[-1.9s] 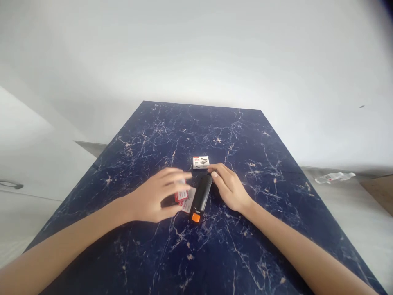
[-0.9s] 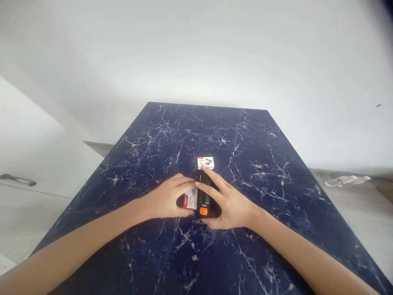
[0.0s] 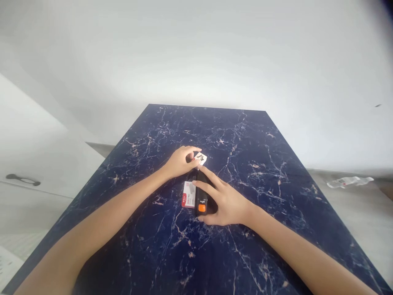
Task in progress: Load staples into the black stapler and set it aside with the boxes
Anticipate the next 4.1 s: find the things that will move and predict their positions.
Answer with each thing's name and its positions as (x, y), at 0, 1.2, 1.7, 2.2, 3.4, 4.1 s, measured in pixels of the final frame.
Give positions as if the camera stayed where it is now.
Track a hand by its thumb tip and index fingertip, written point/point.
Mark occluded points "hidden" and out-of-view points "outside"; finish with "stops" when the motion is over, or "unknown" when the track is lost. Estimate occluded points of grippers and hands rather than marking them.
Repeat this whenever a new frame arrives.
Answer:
black stapler with orange button: (202, 195) (202, 193) (203, 191) (206, 185) (293, 157) (294, 161)
red and white staple box: (189, 193) (189, 193) (190, 193) (194, 189) (280, 165) (278, 167)
red and white staple box: (189, 205) (189, 205) (189, 205) (193, 201) (277, 174) (276, 175)
small white box with black picture: (200, 159) (192, 171) (192, 173) (196, 169) (276, 152) (271, 154)
left hand: (199, 160)/(203, 152) (194, 175)/(205, 160) (181, 208)/(198, 170) (184, 202)/(200, 167) (288, 167)/(280, 143) (198, 180)/(203, 172)
right hand: (202, 217)/(194, 183) (202, 215)/(194, 181) (203, 214)/(201, 169) (203, 208)/(207, 162) (293, 161)/(301, 149) (231, 191)/(239, 199)

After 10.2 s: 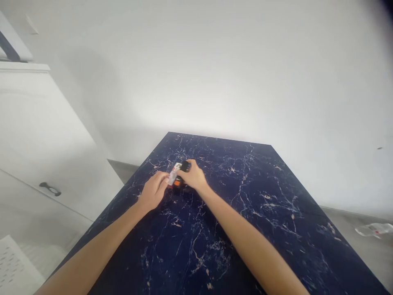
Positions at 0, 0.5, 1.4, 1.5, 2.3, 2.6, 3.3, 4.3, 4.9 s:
black stapler with orange button: (181, 175) (169, 173) (175, 175) (174, 175) (175, 174) (175, 174) (175, 176) (171, 173) (166, 170)
red and white staple box: (172, 178) (159, 177) (159, 176) (159, 177) hidden hidden hidden (160, 175) (162, 175)
small white box with black picture: (177, 167) (164, 164) (167, 166) stops
silver strip of staples: hidden hidden hidden hidden hidden hidden (201, 165) hidden (171, 185)
left hand: (167, 179)/(170, 179) (165, 184)/(165, 176) (166, 182)/(164, 178) (166, 182)/(164, 179) (169, 184)/(163, 181) (169, 184)/(165, 180) (170, 185)/(164, 183) (164, 178)/(164, 172) (163, 180)/(158, 177)
right hand: (180, 173)/(186, 163) (177, 160)/(173, 163) (196, 171)/(190, 170) (198, 170)/(191, 170) (193, 172)/(187, 169) (196, 171)/(186, 168) (201, 165)/(200, 161) (180, 172)/(178, 167) (178, 167)/(175, 165)

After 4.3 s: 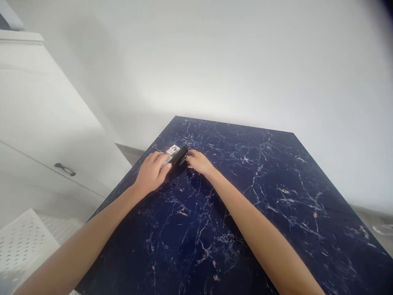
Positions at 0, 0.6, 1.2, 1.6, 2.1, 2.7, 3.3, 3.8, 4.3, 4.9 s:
red and white staple box: (166, 161) (168, 161) (184, 168) (180, 165) stops
left hand: (169, 164)/(169, 157) (168, 166)/(163, 163) (189, 175)/(184, 170) (164, 154)/(168, 149) (177, 161)/(181, 156) (236, 187)/(246, 176) (231, 185)/(235, 169) (230, 183)/(231, 168) (232, 183)/(232, 168) (223, 182)/(228, 173)
right hand: (187, 158)/(185, 153) (185, 153)/(182, 151) (197, 153)/(193, 151) (179, 167)/(178, 162) (202, 181)/(200, 166) (216, 188)/(214, 165) (216, 184)/(220, 163) (216, 182)/(219, 163) stops

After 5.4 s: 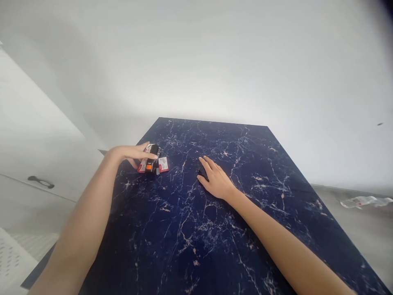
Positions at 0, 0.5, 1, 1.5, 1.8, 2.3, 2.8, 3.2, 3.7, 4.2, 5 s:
black stapler with orange button: (152, 158) (175, 171) (190, 170) (190, 170) (188, 170) (190, 171) (189, 171) (190, 170) (190, 170) (190, 170) (197, 172)
red and white staple box: (163, 165) (187, 179) (198, 194) stops
small white box with black picture: (148, 148) (186, 159) (202, 166) stops
silver strip of staples: (158, 171) (179, 187) (185, 193) (184, 192) (183, 196) (213, 165) (221, 158) (225, 155) (213, 166) (210, 165) (207, 160)
left hand: (157, 156)/(147, 144) (179, 179)/(189, 161) (195, 176)/(198, 171) (193, 177)/(200, 171) (193, 160)/(200, 162) (195, 158)/(199, 164) (195, 159)/(199, 162) (195, 158)/(199, 162) (195, 159)/(199, 162) (195, 159)/(199, 163) (205, 164)/(208, 160)
right hand: (199, 176)/(199, 158) (203, 171)/(200, 161) (205, 182)/(197, 181) (183, 191)/(190, 190) (184, 196)/(188, 195) (213, 165)/(212, 164) (201, 177)/(203, 179) (226, 156)/(224, 154) (216, 165)/(211, 162) (211, 165)/(206, 164) (208, 159)/(207, 159)

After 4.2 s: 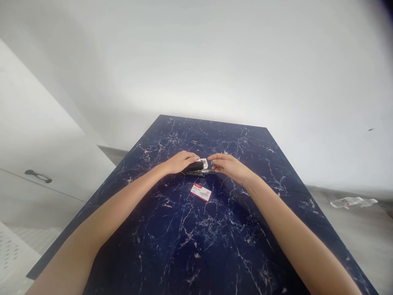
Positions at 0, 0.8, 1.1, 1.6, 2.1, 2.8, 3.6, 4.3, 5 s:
black stapler with orange button: (192, 167) (200, 170) (200, 170) (199, 169) (198, 170) (194, 168) stops
silver strip of staples: (212, 163) (210, 159) (210, 157) (211, 167) (207, 171) (209, 172) (207, 171) hidden hidden
left hand: (198, 157)/(201, 161) (208, 162)/(211, 159) (208, 160)/(208, 159) (204, 160)/(202, 166) (203, 160)/(196, 168) (185, 163)/(188, 162) (184, 175)/(188, 162) (186, 180)/(188, 168) (189, 178)/(190, 166)
right hand: (213, 164)/(208, 162) (211, 158)/(210, 158) (211, 161)/(208, 159) (216, 167)/(214, 169) (212, 172)/(211, 173) (221, 175)/(220, 175) (215, 183)/(218, 179) (210, 192)/(209, 183) (207, 185)/(207, 181)

